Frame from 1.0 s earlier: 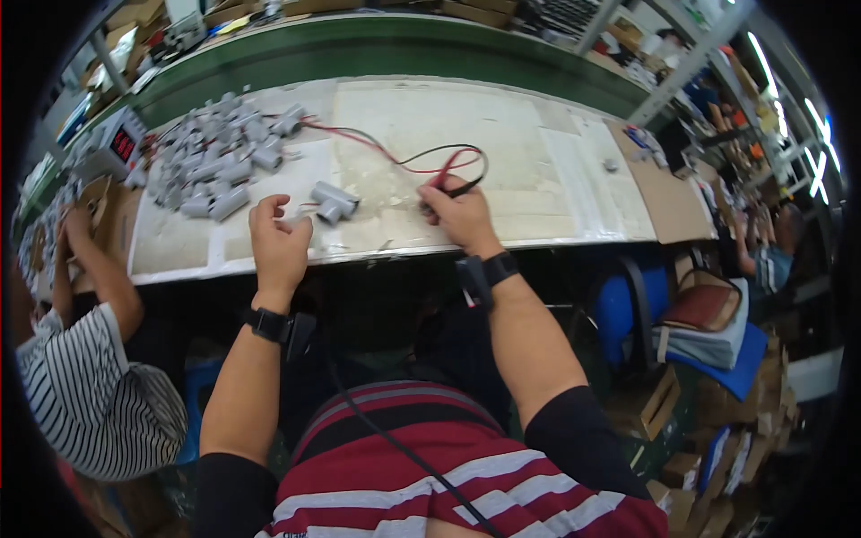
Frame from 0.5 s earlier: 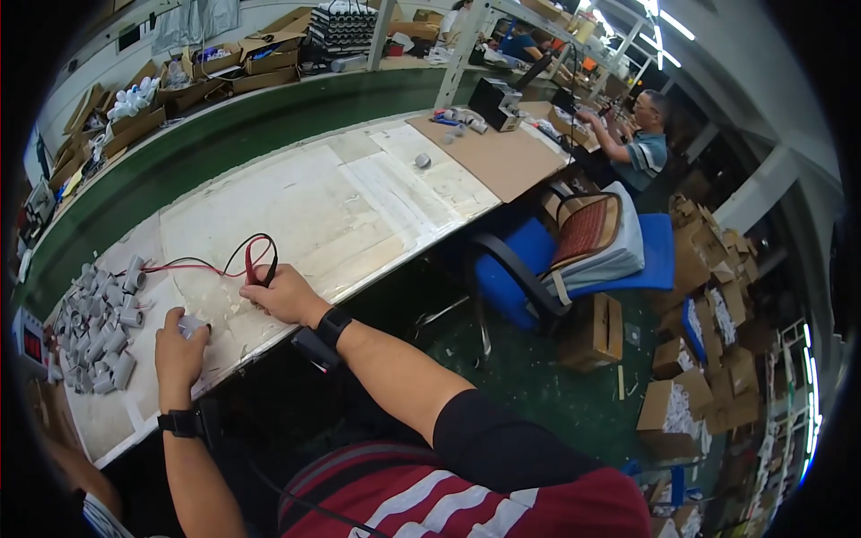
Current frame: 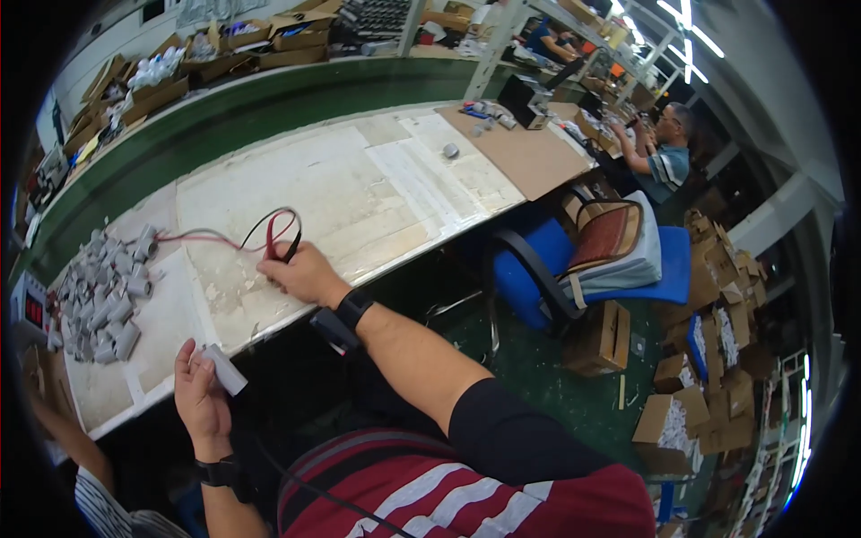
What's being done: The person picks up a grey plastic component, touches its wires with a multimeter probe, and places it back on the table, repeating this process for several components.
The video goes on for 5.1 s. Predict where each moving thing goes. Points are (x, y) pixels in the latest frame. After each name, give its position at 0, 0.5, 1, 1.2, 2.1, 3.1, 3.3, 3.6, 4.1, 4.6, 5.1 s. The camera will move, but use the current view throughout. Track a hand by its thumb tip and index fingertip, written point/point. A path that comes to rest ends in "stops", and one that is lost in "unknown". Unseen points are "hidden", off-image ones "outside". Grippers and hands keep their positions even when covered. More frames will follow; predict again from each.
red and black multimeter test probes: (278, 252) (277, 251) (278, 251) (288, 244) (224, 309) (196, 331) (197, 332) (198, 330) (197, 331) (196, 330) (193, 337)
grey plastic cylindrical component with wires: (225, 370) (275, 410) (299, 461) (307, 467) (249, 392) (234, 394) (234, 391) (235, 388) (234, 390) (233, 393) (232, 398)
left hand: (203, 359)/(193, 336) (240, 384)/(258, 362) (278, 416)/(312, 436) (289, 438)/(310, 441) (229, 370)/(233, 364) (208, 377)/(213, 372) (208, 374)/(214, 369) (209, 372)/(215, 367) (208, 372)/(214, 367) (206, 374)/(212, 369) (204, 380)/(210, 369)
right hand: (262, 270)/(268, 275) (259, 267)/(264, 274) (265, 265)/(270, 272) (271, 256)/(275, 262) (210, 323)/(215, 325) (183, 348)/(190, 348) (184, 348)/(192, 349) (185, 345)/(191, 346) (185, 349)/(191, 348) stops

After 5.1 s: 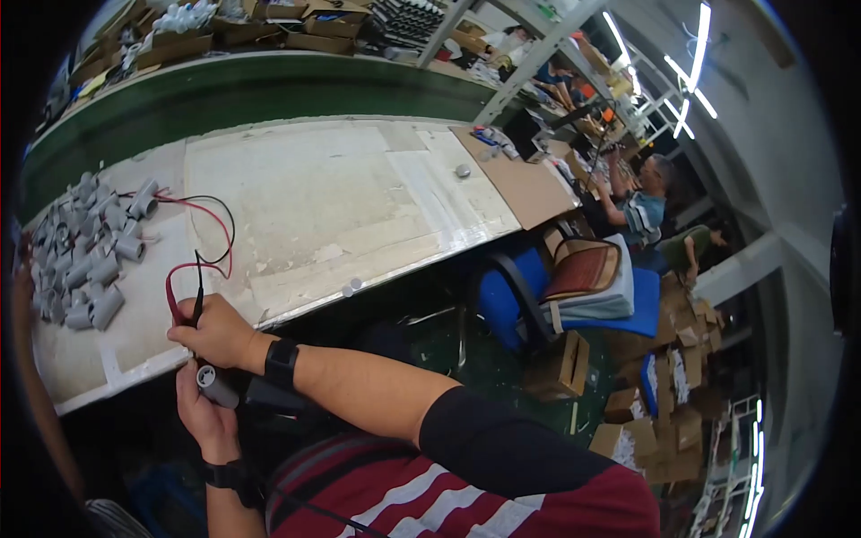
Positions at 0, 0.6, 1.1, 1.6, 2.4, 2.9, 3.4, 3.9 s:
red and black multimeter test probes: (187, 313) (180, 308) (210, 291) (320, 226) (334, 225) (337, 222) (334, 227) (330, 227)
grey plastic cylindrical component with wires: (217, 386) (206, 382) (230, 371) hidden hidden hidden hidden hidden
left hand: (187, 363)/(194, 351) (180, 358)/(192, 347) (206, 350)/(209, 341) (92, 247)/(87, 249) (250, 334)/(252, 295) (252, 331)/(253, 294) stops
right hand: (176, 332)/(185, 330) (172, 333)/(184, 327) (190, 318)/(194, 318) (298, 235)/(298, 244) (310, 236)/(311, 245) (315, 233)/(315, 240) (311, 237)/(314, 244) (310, 239)/(312, 246)

